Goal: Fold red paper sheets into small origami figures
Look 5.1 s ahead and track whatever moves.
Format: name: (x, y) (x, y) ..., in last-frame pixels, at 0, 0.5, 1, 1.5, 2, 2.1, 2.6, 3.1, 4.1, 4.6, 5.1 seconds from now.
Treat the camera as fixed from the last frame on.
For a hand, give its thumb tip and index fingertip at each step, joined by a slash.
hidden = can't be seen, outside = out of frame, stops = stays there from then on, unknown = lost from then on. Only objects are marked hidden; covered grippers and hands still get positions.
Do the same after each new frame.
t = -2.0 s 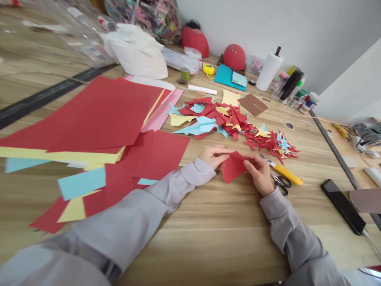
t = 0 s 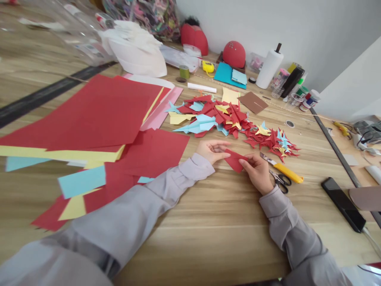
small folded red paper: (235, 160) (235, 163) (235, 165) (241, 162) (241, 158) (241, 158) (242, 160) (238, 168) (239, 161) (238, 160) (236, 159)
left hand: (233, 157)/(231, 145) (236, 159)/(233, 150) (236, 159)/(233, 149) (234, 159)/(238, 156) (236, 159)/(236, 156) (237, 158)/(237, 156) (236, 161)/(236, 162) (238, 164)/(236, 168) (237, 159)/(235, 161) (239, 160)/(234, 158) (238, 164)/(235, 157)
right hand: (240, 161)/(240, 159) (239, 162)/(240, 165) (242, 160)/(242, 168) (247, 154)/(246, 165) (239, 161)/(239, 159) (240, 161)/(239, 159) (239, 162)/(240, 159) (238, 163)/(238, 164) (234, 166)/(237, 158) stops

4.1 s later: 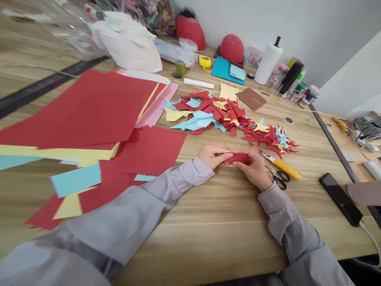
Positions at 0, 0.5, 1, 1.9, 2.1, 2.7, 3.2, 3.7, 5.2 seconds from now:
small folded red paper: (238, 158) (236, 157) (234, 156) (238, 152) (237, 153) (238, 152) (234, 154) (222, 161) (229, 165)
left hand: (235, 155)/(233, 158) (237, 157)/(232, 155) (236, 161)/(234, 154) (235, 151)/(233, 152) (235, 150)/(232, 150) (233, 142)/(229, 151) (227, 150)/(232, 145) (224, 148)/(231, 148) (228, 152)/(231, 156)
right hand: (233, 163)/(235, 155) (234, 162)/(235, 152) (233, 164)/(233, 153) (236, 160)/(238, 147) (235, 160)/(238, 147) (238, 158)/(236, 150) (243, 153)/(237, 150) (247, 151)/(237, 157) (239, 159)/(235, 152)

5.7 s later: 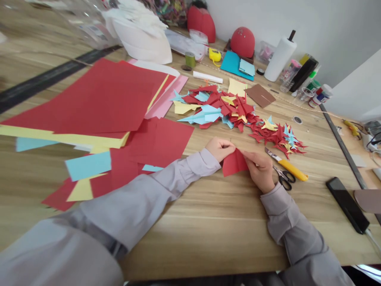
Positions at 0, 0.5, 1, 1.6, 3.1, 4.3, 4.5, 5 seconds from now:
left hand: (235, 148)/(237, 152) (235, 146)/(237, 149) (238, 146)/(237, 150) (240, 147)/(237, 149) (240, 151)/(238, 151) (239, 150)/(238, 152) (241, 151)/(239, 150) (240, 153)/(238, 150)
right hand: (246, 158)/(239, 152) (243, 160)/(235, 155) (243, 160)/(234, 156) (242, 156)/(235, 150) (241, 156)/(237, 156) (239, 159)/(238, 160) (240, 158)/(237, 160) (239, 157)/(240, 164)

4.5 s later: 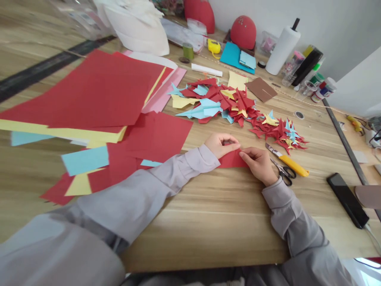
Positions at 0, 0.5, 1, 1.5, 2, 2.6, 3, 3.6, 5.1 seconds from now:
small folded red paper: (232, 160) (231, 160) (231, 158) (232, 161) (231, 165) (231, 166) (231, 165) (231, 167) (232, 161)
left hand: (241, 146)/(240, 145) (240, 149)/(238, 145) (240, 146)/(237, 141) (242, 153)/(243, 143) (242, 157)/(242, 148) (242, 155)/(245, 147) (243, 154)/(243, 145) (243, 159)/(244, 147) (242, 149)/(240, 139)
right hand: (240, 153)/(237, 155) (239, 153)/(240, 160) (240, 154)/(255, 165) (239, 155)/(240, 161) (237, 158)/(239, 162) (238, 158)/(240, 163) (236, 158)/(238, 164) (235, 159)/(244, 167) (241, 152)/(249, 168)

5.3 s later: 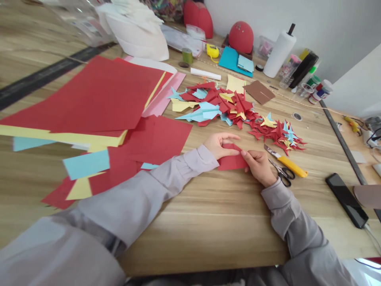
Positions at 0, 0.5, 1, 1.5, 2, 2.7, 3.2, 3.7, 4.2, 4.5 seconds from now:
small folded red paper: (232, 160) (233, 157) (233, 165) (237, 165) (238, 166) (237, 159) stops
left hand: (242, 154)/(240, 139) (240, 154)/(240, 140) (240, 162)/(243, 145) (240, 160)/(244, 142) (241, 163)/(245, 145) (240, 149)/(239, 145) (241, 152)/(243, 149) (243, 155)/(240, 154) (242, 155)/(240, 156) (244, 152)/(242, 154)
right hand: (241, 152)/(248, 168) (248, 146)/(242, 160) (236, 156)/(234, 158) (240, 151)/(241, 157) (242, 150)/(243, 159) (242, 151)/(242, 153) stops

